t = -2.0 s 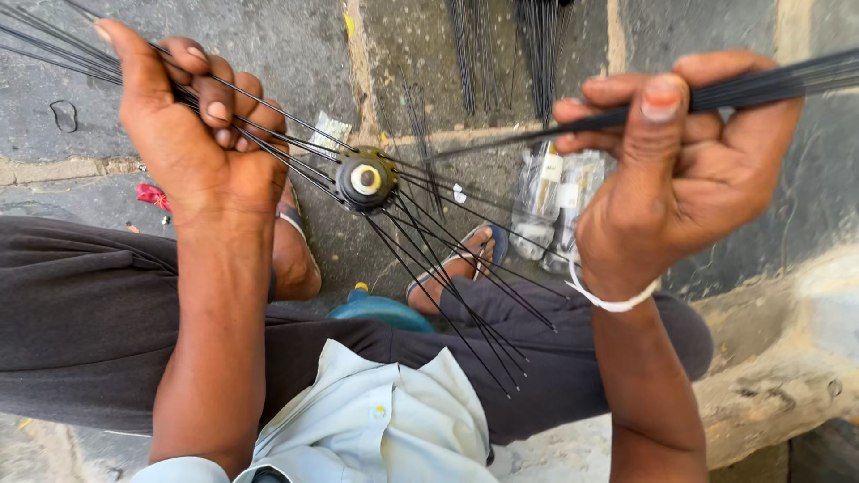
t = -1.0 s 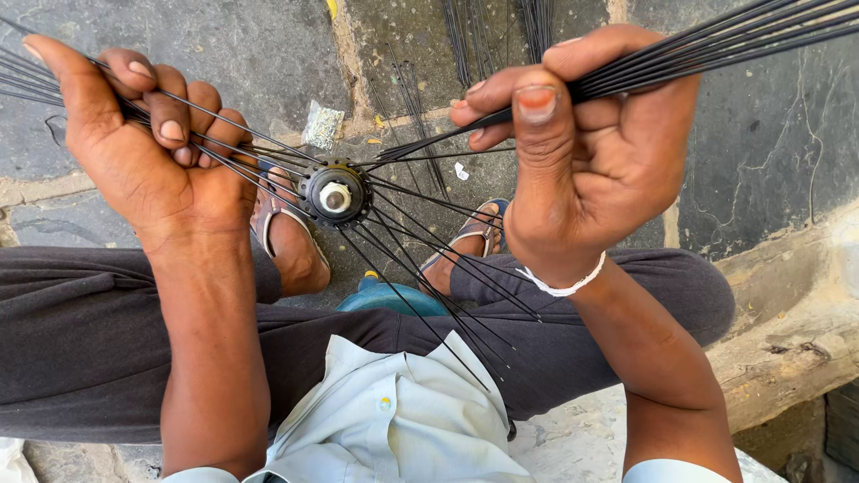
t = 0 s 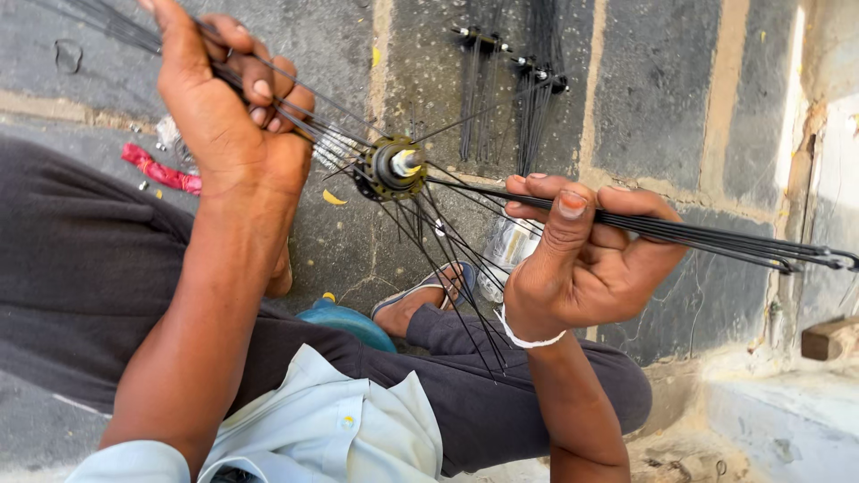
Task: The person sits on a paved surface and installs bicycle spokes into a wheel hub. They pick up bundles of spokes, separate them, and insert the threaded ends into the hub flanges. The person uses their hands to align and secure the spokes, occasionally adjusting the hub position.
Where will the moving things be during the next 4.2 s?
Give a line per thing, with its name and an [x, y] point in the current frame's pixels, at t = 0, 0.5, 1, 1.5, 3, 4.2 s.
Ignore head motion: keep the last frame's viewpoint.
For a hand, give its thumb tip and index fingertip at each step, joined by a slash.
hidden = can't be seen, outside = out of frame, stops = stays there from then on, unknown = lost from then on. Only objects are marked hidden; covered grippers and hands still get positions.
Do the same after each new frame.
black bicycle hub with inserted spokes: [393, 168] [389, 163] [396, 160] [397, 162] [400, 153] [409, 149]
bundle of black spokes: [631, 224] [620, 230] [626, 234] [619, 213] [640, 238] [589, 273]
left hand: outside/[234, 53] [151, 1]/[223, 48] outside/[230, 47] outside/[229, 48] outside/[233, 52] [189, 12]/[250, 45]
right hand: [582, 192]/[616, 195] [591, 198]/[631, 199] [632, 207]/[667, 209] [582, 184]/[616, 185] [625, 208]/[666, 215] [555, 239]/[604, 256]

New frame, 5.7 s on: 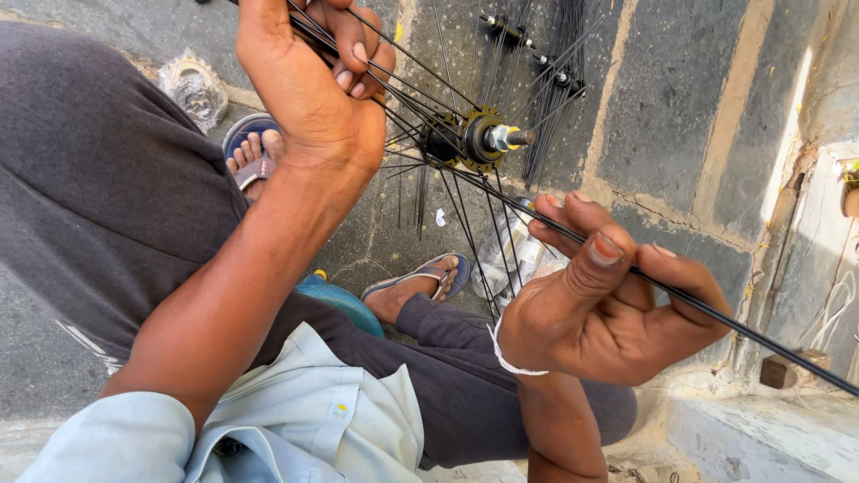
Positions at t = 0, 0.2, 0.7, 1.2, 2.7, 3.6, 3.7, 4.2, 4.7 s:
black bicycle hub with inserted spokes: [463, 140] [463, 138] [485, 129] [491, 136] [406, 112] [465, 92] [470, 102] [479, 125] [471, 125]
bundle of black spokes: [644, 275] [644, 270] [660, 281] [666, 263] hidden [724, 267] [688, 234] [668, 233] [671, 240]
left hand: outside/[326, 21] outside/[321, 15] outside/[335, 17] outside/[351, 30] outside outside outside outside outside
right hand: [621, 236]/[653, 256] [628, 228]/[661, 248] [662, 242]/[663, 267] [661, 224]/[670, 251] [562, 145]/[554, 144] [738, 244]/[754, 238] [722, 235]/[743, 236] [645, 207]/[669, 210] [620, 194]/[642, 194]

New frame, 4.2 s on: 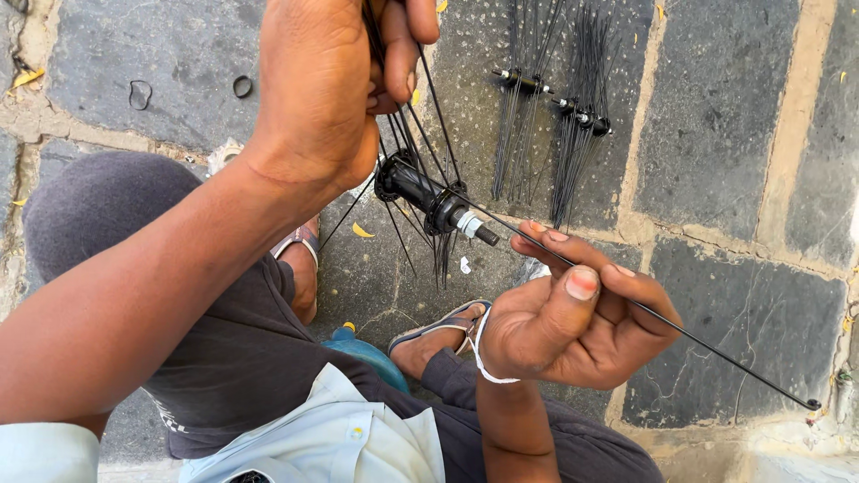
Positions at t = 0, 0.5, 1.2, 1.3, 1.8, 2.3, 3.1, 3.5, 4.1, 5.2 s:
black bicycle hub with inserted spokes: [421, 193] [416, 192] [411, 206] [406, 190] [406, 143] [405, 177] [412, 216] [416, 218] [426, 210] [439, 217]
bundle of black spokes: [442, 250] [442, 250] [442, 250] [442, 250] [460, 180] [504, 165] [717, 234] [673, 280] [594, 347] [675, 320]
left hand: outside/[418, 32] outside/[403, 28] outside/[400, 40] outside/[395, 23] outside/[357, 43] outside/[403, 38] [286, 11]/[344, 92] [317, 22]/[367, 106] [310, 3]/[366, 107] [315, 9]/[366, 95]
right hand: [597, 267]/[626, 270] [567, 255]/[591, 255] [527, 171]/[532, 177] [464, 189]/[478, 206] [440, 208]/[454, 206] [488, 188]/[489, 191] [664, 190]/[661, 177] [680, 269]/[664, 250] [617, 370]/[608, 339] [700, 310]/[684, 288]

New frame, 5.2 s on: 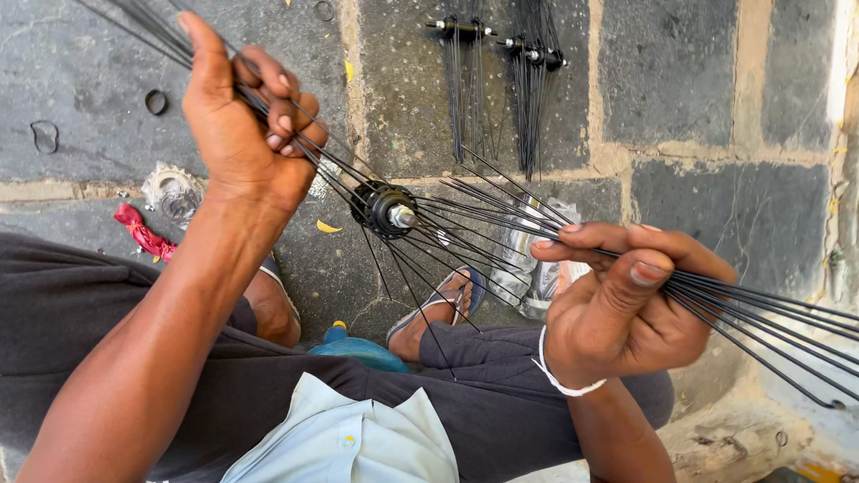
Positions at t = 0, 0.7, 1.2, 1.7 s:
black bicycle hub with inserted spokes: [384, 209] [388, 198] [392, 187] [390, 190]
bundle of black spokes: [638, 266] [655, 248] [774, 231] [730, 217]
left hand: [177, 17]/[267, 99] [168, 11]/[259, 81] outside/[247, 67] [135, 6]/[242, 71]
right hand: [649, 256]/[636, 232] [573, 211]/[573, 178] [706, 175]/[674, 155] [561, 172]/[562, 152]

